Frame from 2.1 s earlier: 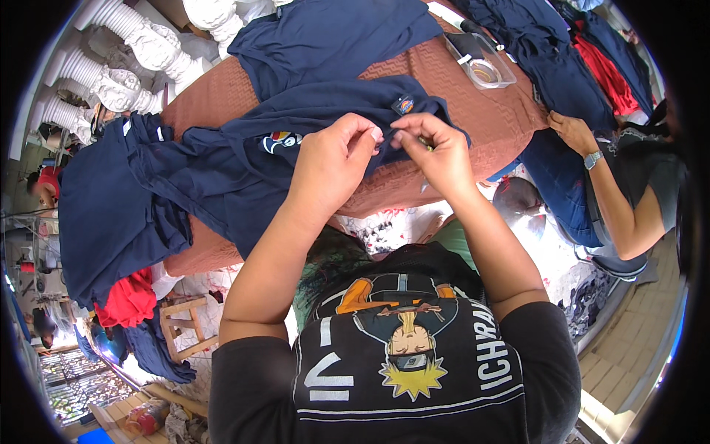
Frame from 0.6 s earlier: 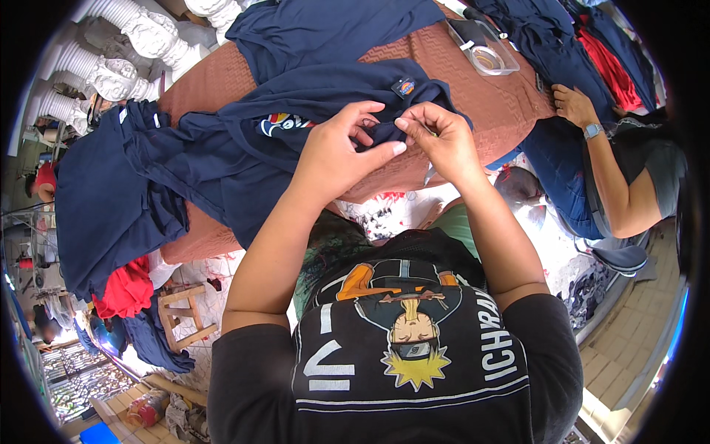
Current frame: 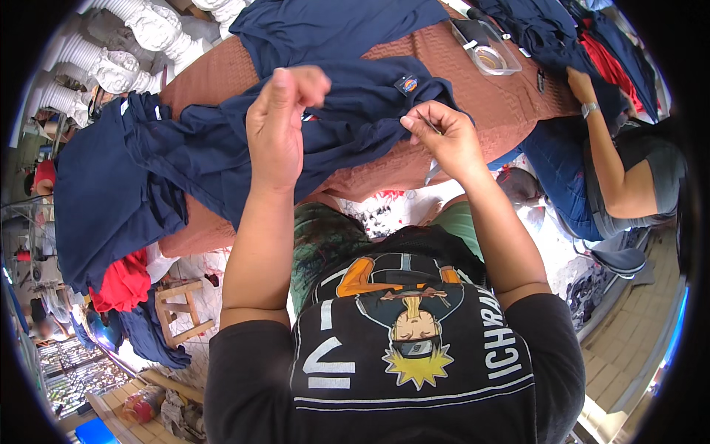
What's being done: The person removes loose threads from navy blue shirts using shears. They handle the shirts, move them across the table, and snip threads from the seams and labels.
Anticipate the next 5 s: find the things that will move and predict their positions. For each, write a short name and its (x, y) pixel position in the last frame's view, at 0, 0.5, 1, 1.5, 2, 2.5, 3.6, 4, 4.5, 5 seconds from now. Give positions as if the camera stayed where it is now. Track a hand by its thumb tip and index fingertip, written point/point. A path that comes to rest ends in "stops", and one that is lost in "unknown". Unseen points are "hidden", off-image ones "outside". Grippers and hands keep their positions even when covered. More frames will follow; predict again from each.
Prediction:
navy blue shirt: (311, 131) (279, 134) stops
thread snips with white strap: (438, 131) (439, 130) (437, 135) (424, 127) (427, 125) (422, 131) (422, 124) (424, 126) (421, 121) (426, 115)
left hand: (290, 75)/(326, 98) (374, 124)/(375, 109) (381, 113)/(380, 117) (383, 113)/(380, 116) (391, 133)/(387, 129) (387, 120)/(381, 120) (391, 110)/(383, 108) (393, 111)/(384, 109) (393, 110)/(385, 107) (388, 100)/(385, 99)
right hand: (401, 121)/(405, 124) (403, 122)/(405, 124) (403, 133)/(405, 130) (392, 128)/(393, 126) (398, 124)/(398, 123) (415, 138)/(412, 122) (412, 134)/(407, 117) (414, 135)/(409, 121) (410, 129)/(404, 117) (407, 128)/(406, 112)

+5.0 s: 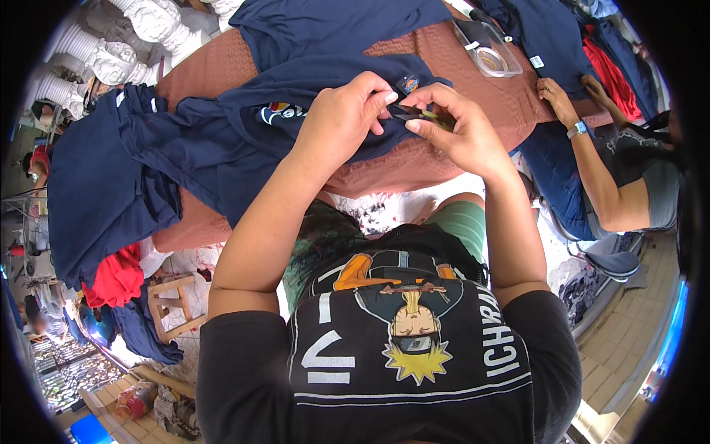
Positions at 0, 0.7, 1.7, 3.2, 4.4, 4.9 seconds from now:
navy blue shirt: (275, 133) (277, 137) (289, 119) (303, 124) (331, 115) (336, 121)
thread snips with white strap: (427, 114) (443, 118) (482, 45) (429, 87) (391, 136) (426, 151)
left hand: (390, 98)/(386, 97) (395, 143)/(378, 114) (403, 110)/(400, 83) (312, 132)/(307, 114) unknown
right hand: (408, 127)/(407, 110) (407, 125)/(413, 111) (454, 44)/(442, 34) (406, 85)/(401, 74) (373, 146)/(370, 125) (402, 157)/(407, 150)

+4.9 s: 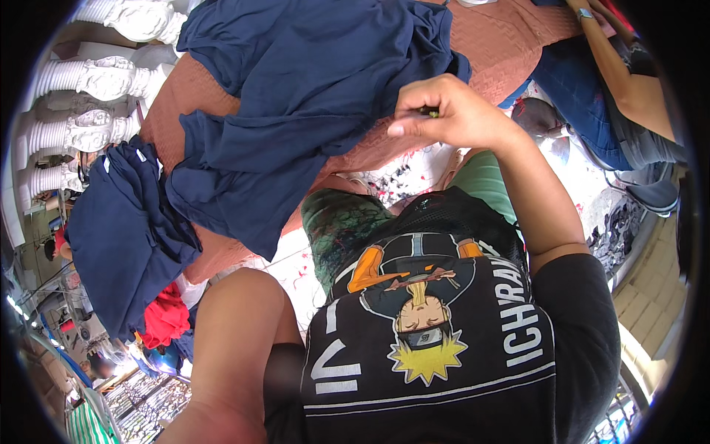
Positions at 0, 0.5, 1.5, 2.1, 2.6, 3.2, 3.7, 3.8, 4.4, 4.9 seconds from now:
navy blue shirt: (311, 111) (318, 102) (310, 103) (309, 102) (305, 99) (301, 100) (303, 105) (303, 105) (303, 105) (296, 117)
thread snips with white strap: (424, 113) (394, 135) (414, 112) (406, 67) (401, 114) (393, 117) (405, 96) (420, 84) (401, 108) (363, 143)
right hand: (398, 128)/(402, 118) (390, 141)/(380, 129) (389, 121)/(391, 111) (372, 85)/(367, 77) (400, 121)/(396, 109) (394, 125)/(389, 112) (403, 105)/(397, 87) (412, 95)/(406, 74) (404, 117)/(395, 102) (375, 145)/(362, 133)

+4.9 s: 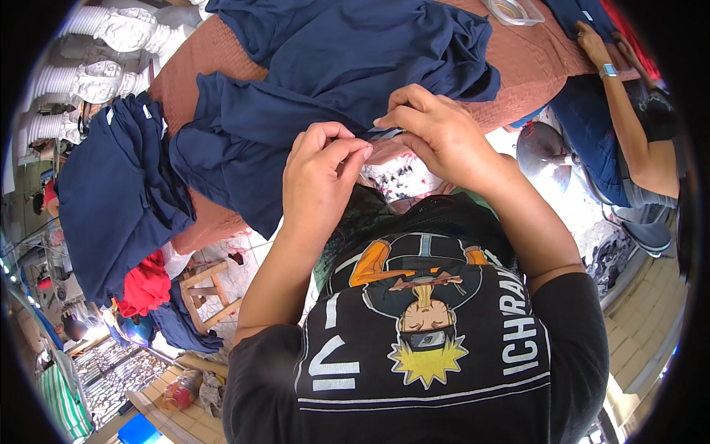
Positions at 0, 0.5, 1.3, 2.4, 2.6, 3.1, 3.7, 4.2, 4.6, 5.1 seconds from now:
navy blue shirt: (327, 94) (326, 97) (326, 97) (297, 79) (299, 81) (289, 90) stops
thread snips with white strap: (388, 133) (449, 73) (470, 90) (438, 87) (436, 81) (433, 93) (426, 104) (424, 105) stops
left hand: (363, 152)/(361, 143) (343, 171)/(330, 162) (352, 141)/(359, 116) (388, 94)/(399, 70) (398, 101)/(401, 86) (385, 86)/(376, 86) (393, 88)/(385, 82) (395, 85)/(383, 81) (390, 85)/(377, 83) (388, 85)/(377, 85)
right hand: (400, 138)/(390, 123) (437, 82)/(434, 55) (446, 93)/(446, 72) (406, 93)/(405, 93) (408, 90)/(410, 96) (427, 101)/(424, 80) (421, 112)/(417, 96) (416, 115)/(414, 97) (417, 115)/(413, 98) (409, 115)/(406, 99)

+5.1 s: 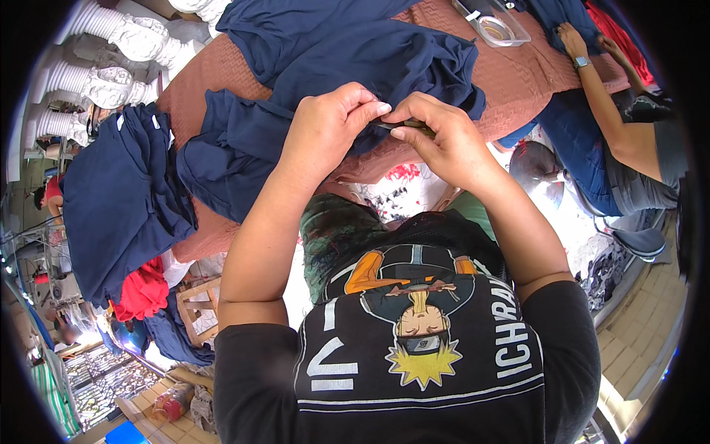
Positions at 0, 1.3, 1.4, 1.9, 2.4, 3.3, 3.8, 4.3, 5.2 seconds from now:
navy blue shirt: (291, 108) (311, 115) (311, 115) (311, 115) (311, 116) (302, 104) (277, 102) (281, 65) (280, 107)
thread snips with white strap: (406, 125) (444, 84) (452, 85) (442, 90) (515, 106) (428, 49) (483, 28) (474, 55) (551, 59)
left hand: (379, 108)/(369, 108) (244, 124)/(248, 107) (225, 104)/(227, 91) (328, 240)/(331, 225) (373, 126)/(376, 104) (357, 120)/(357, 90) (100, 66)/(105, 42) (248, 379)/(298, 304) (199, 60)/(209, 31)
right hand: (397, 134)/(395, 120) (431, 92)/(430, 69) (435, 91)/(434, 69) (428, 96)/(426, 75) (509, 108)/(503, 90) (401, 55)/(405, 60) (449, 32)/(446, 33) (450, 57)/(448, 58) (537, 45)/(534, 49)

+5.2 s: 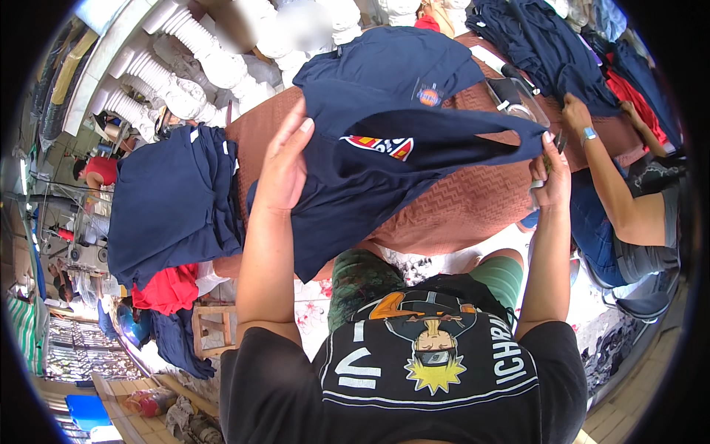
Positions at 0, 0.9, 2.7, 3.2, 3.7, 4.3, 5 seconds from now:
navy blue shirt: (349, 172) (334, 179) (169, 202) stops
thread snips with white strap: (558, 144) (473, 123) (248, 125) (367, 146) hidden (458, 156) (452, 158)
navy blue shirt: (394, 64) (394, 64) (394, 64) (394, 64) (394, 64) (381, 80) (387, 76)
left hand: (296, 119)/(301, 94) (230, 172)/(273, 164) (58, 248)/(57, 242) unknown
right hand: (547, 133)/(545, 137) (458, 126)/(456, 132) (250, 142)/(243, 143) unknown

